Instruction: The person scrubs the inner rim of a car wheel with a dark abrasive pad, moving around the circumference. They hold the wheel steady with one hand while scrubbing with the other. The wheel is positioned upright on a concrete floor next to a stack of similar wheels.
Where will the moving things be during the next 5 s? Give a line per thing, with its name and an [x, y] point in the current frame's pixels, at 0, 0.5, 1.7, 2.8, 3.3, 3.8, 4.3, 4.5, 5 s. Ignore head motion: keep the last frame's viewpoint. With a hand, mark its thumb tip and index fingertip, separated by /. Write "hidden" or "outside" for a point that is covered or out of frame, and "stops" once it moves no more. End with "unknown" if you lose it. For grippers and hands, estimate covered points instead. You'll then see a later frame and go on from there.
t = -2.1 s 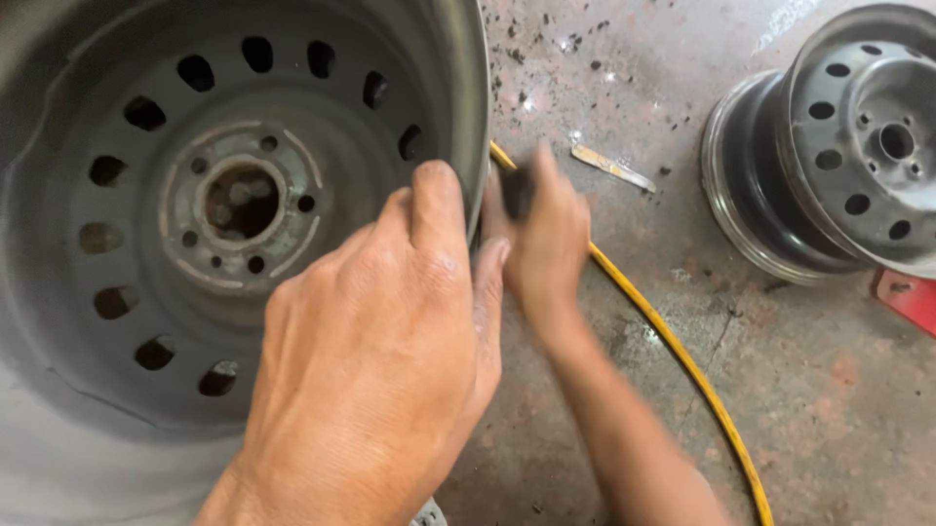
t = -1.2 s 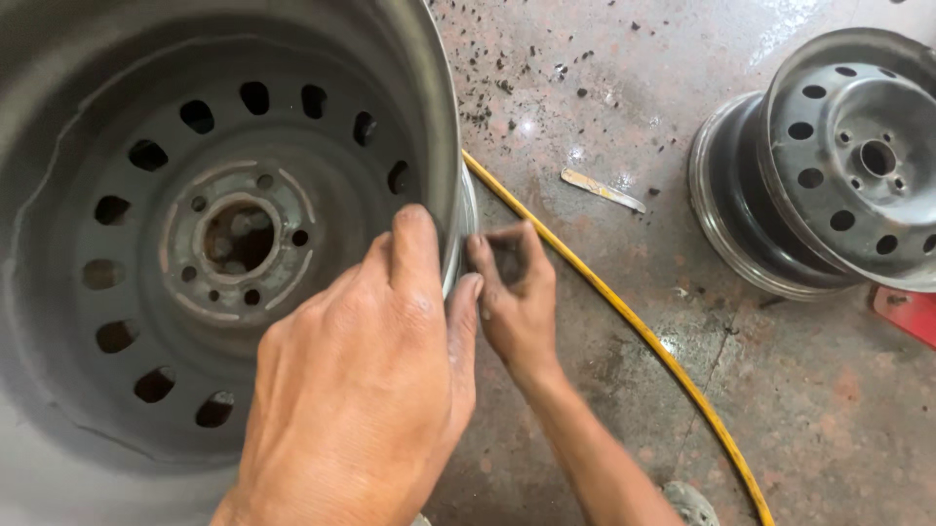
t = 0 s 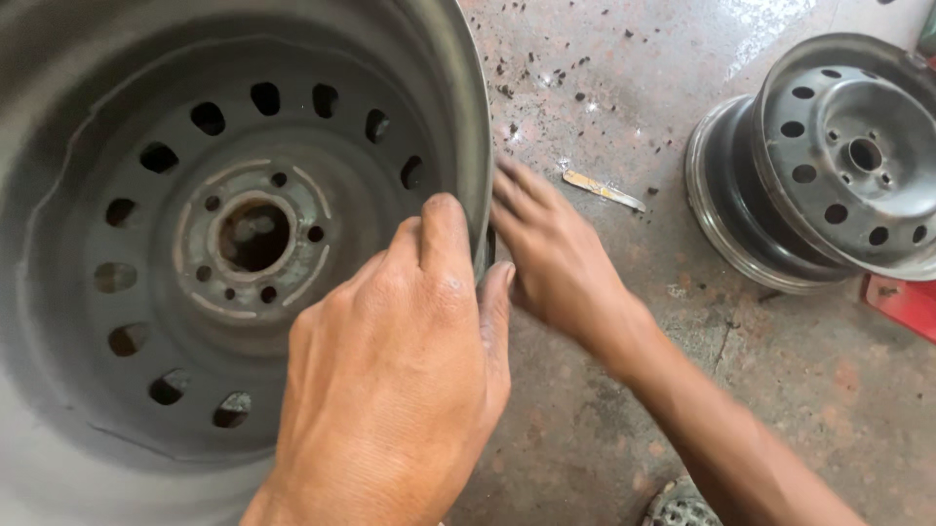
large grey steel wheel rim: [253, 235] [246, 240] [257, 260] [253, 216] [251, 253] [257, 238] [288, 221] [272, 223] [266, 229]
left hand: [500, 271]/[444, 230] [488, 272]/[447, 214] [489, 267]/[439, 228] [386, 420]/[322, 449] [462, 292]/[431, 193] [468, 265]/[435, 187] [455, 257]/[446, 201] [451, 265]/[438, 179] [437, 265]/[429, 205]
right hand: [501, 247]/[474, 189] [497, 285]/[479, 224] [484, 278]/[474, 214] outside [484, 298]/[476, 227] [500, 300]/[471, 213] [519, 280]/[482, 192] [511, 282]/[472, 197] [494, 227]/[452, 142]

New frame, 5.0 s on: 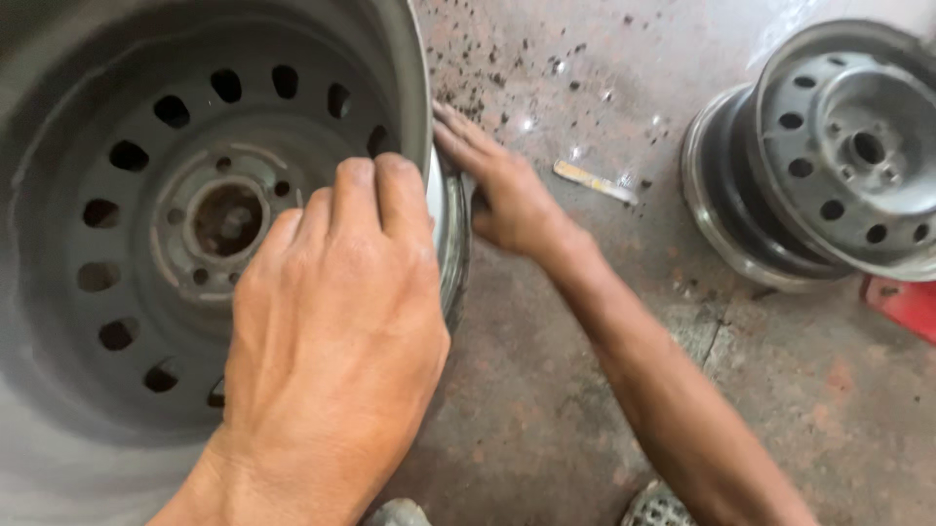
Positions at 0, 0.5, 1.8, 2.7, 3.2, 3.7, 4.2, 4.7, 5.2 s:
large grey steel wheel rim: [228, 219] [210, 228] [201, 219] [198, 233] [204, 224] [217, 204] [211, 195] [205, 219] [197, 247]
dark abrasive pad: hidden hidden hidden [494, 219] [495, 188] [464, 90] [497, 192] [489, 182] [481, 152]
left hand: [401, 256]/[393, 196] [406, 263]/[396, 178] [402, 263]/[389, 185] [408, 251]/[398, 185] [406, 264]/[402, 196] [429, 251]/[395, 186] [424, 246]/[403, 181] [409, 265]/[395, 188] [423, 258]/[395, 211]
right hand: [483, 220]/[438, 134] [498, 255]/[448, 185] [472, 210]/[430, 133] [487, 247]/[465, 180] [461, 180]/[465, 171] [422, 114]/[432, 73] [454, 179]/[463, 159] [460, 195]/[471, 179] [445, 163]/[463, 142]

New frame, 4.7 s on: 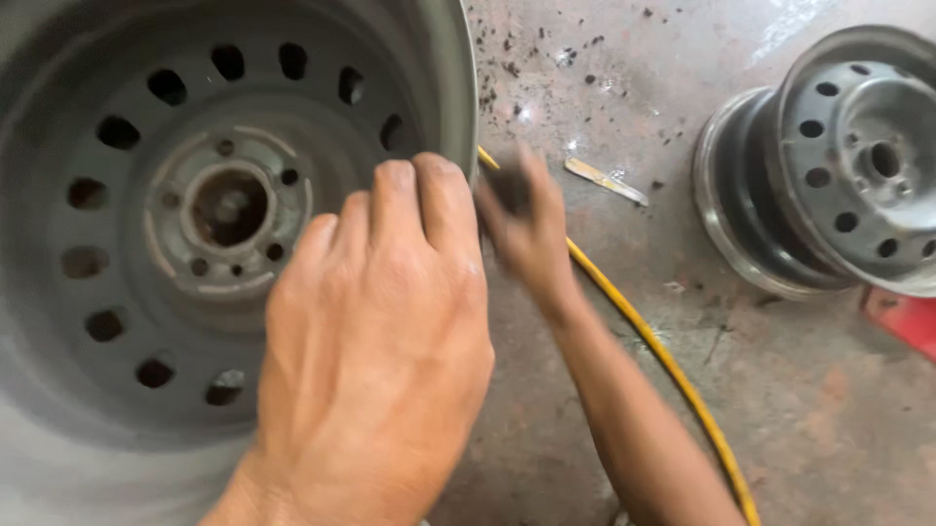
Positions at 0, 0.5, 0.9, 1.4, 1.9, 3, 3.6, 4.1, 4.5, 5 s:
large grey steel wheel rim: [230, 206] [220, 236] [250, 218] [242, 187] [227, 194] [237, 204] [222, 202] [208, 198] [218, 204] [214, 211]
dark abrasive pad: [507, 186] [504, 154] [627, 255] [567, 4] hidden hidden hidden hidden hidden hidden
left hand: [443, 269]/[434, 186] [461, 263]/[433, 211] [345, 483]/[241, 447] [452, 357]/[354, 398] [474, 276]/[398, 306] [468, 286]/[391, 300] [476, 286]/[399, 298] [478, 295]/[403, 295] [477, 301]/[403, 304] [478, 297]/[404, 290]
right hand: [477, 197]/[489, 181] [467, 163]/[485, 143] [633, 243]/[626, 238] [547, 31]/[560, 5] [496, 244]/[486, 194] [498, 278]/[478, 174] [523, 220]/[463, 148] [481, 175]/[457, 145] [496, 192]/[468, 151] [471, 289]/[468, 229]

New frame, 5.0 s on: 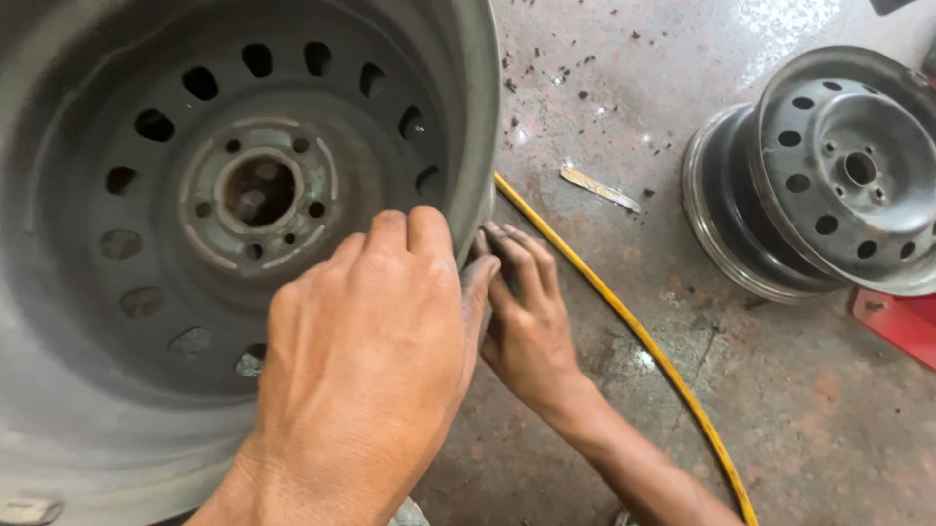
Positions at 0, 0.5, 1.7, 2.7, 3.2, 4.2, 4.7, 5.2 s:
large grey steel wheel rim: [259, 190] [279, 177] [275, 178] [276, 178] [287, 174] [291, 174] [282, 180] [296, 179]
dark abrasive pad: hidden [506, 165] [520, 178] [521, 181] [520, 121] [527, 155] [524, 216] [527, 213]
right hand: [480, 274]/[478, 216] [497, 242]/[490, 175] [486, 175]/[499, 173] [490, 180]/[497, 171] [494, 144]/[514, 120] [496, 177]/[506, 173] [495, 201]/[506, 202] [498, 243]/[497, 198]

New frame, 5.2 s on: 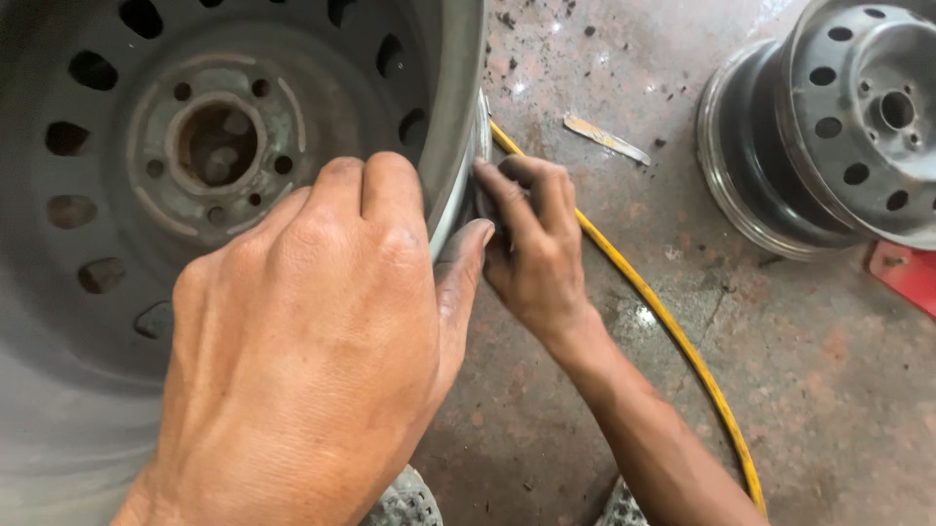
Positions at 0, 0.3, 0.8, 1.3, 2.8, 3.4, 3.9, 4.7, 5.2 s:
large grey steel wheel rim: [218, 143] [207, 145] [188, 142] [185, 151] [183, 159] [175, 160] [178, 148] [204, 145] [191, 160]
dark abrasive pad: [515, 183] [506, 148] [500, 217] hidden hidden [498, 207] [513, 131] [500, 178] [488, 226]
left hand: [472, 247]/[386, 247] [472, 253]/[383, 245] [478, 256]/[388, 244] [476, 265]/[394, 262] [460, 285]/[349, 358] [489, 250]/[376, 285] [506, 273]/[379, 281] [483, 279]/[369, 297] [482, 274]/[367, 289]
right hand: [482, 218]/[480, 166] [482, 213]/[477, 145] [480, 233]/[469, 173] [491, 144]/[469, 110] outside [496, 222]/[479, 174] [498, 178]/[477, 130] [474, 194]/[479, 105] [474, 246]/[474, 177]

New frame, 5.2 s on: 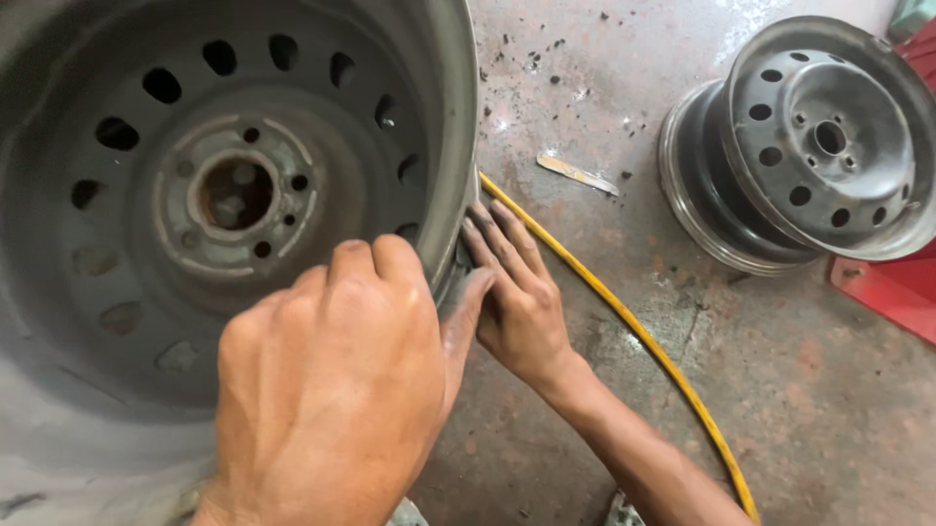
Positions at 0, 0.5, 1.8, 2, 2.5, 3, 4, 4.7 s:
large grey steel wheel rim: [234, 193] [238, 197] [237, 177] [238, 174] [221, 180] [230, 175] [231, 182] [235, 182]
dark abrasive pad: [486, 241] hidden [510, 203] [505, 197] [508, 195] [498, 183] [512, 182] hidden
left hand: [481, 282]/[382, 299] [486, 282]/[393, 297] [471, 286]/[393, 303] [472, 278]/[392, 301] [469, 282]/[388, 299] [473, 283]/[390, 299] [469, 275]/[389, 294] [462, 280]/[385, 300]
right hand: [472, 259]/[471, 197] [492, 199]/[470, 144] [531, 236]/[524, 162] [504, 250]/[486, 178] [505, 236]/[467, 175] [493, 206]/[467, 136] [498, 258]/[485, 183] [483, 256]/[479, 186]

